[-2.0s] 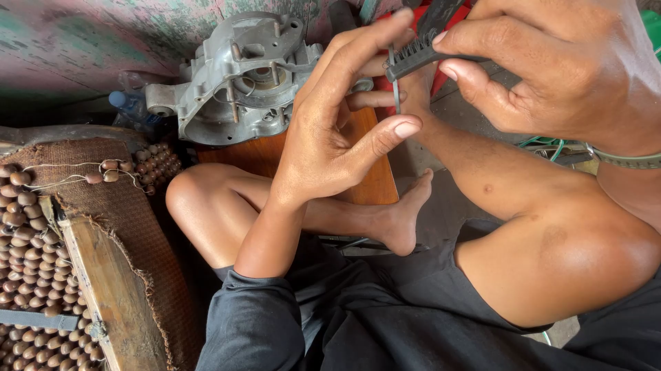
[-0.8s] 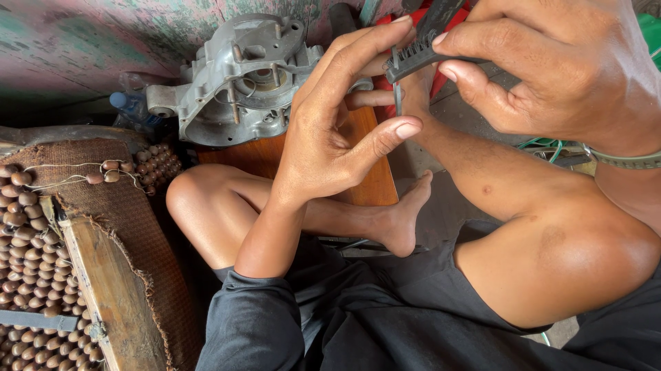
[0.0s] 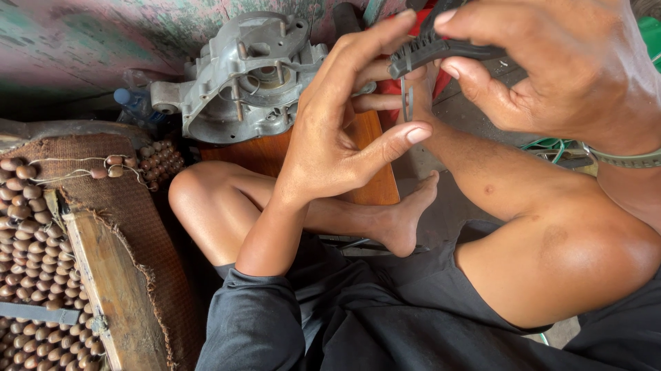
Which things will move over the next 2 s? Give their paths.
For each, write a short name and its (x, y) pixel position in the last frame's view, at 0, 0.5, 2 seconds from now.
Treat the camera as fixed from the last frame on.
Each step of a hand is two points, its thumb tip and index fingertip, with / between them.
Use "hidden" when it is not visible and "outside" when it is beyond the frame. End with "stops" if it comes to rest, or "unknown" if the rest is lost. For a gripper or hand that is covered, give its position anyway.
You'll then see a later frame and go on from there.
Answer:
black toothed brush-like tool: (429, 49) (406, 61) (389, 104)
thin metal ring: (406, 91) (409, 99) (387, 130)
left hand: (425, 132)/(402, 26) (432, 146)/(361, 31) unknown
right hand: (455, 48)/(453, 22) (447, 55)/(417, 30) (417, 93)/(379, 82)

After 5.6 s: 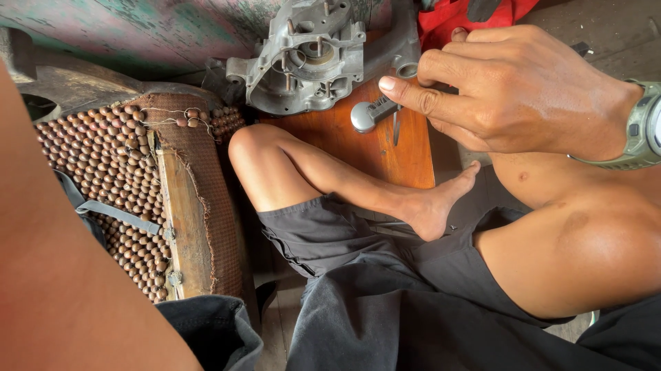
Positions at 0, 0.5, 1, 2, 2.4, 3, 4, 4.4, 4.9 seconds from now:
black toothed brush-like tool: (386, 107) (384, 102) (404, 69) (406, 69) (415, 69) (410, 72) (415, 69) (420, 66) (420, 65)
thin metal ring: (397, 125) (394, 119) (407, 94) (413, 89) (401, 75) (381, 74) (395, 82) stops
right hand: (435, 94)/(388, 80) (437, 87)/(385, 72) (441, 61)/(406, 48) (453, 64)/(404, 44) (440, 78)/(412, 29) (442, 78)/(435, 60) (451, 70)/(446, 56) (453, 67)/(450, 56) (454, 64)/(454, 56)

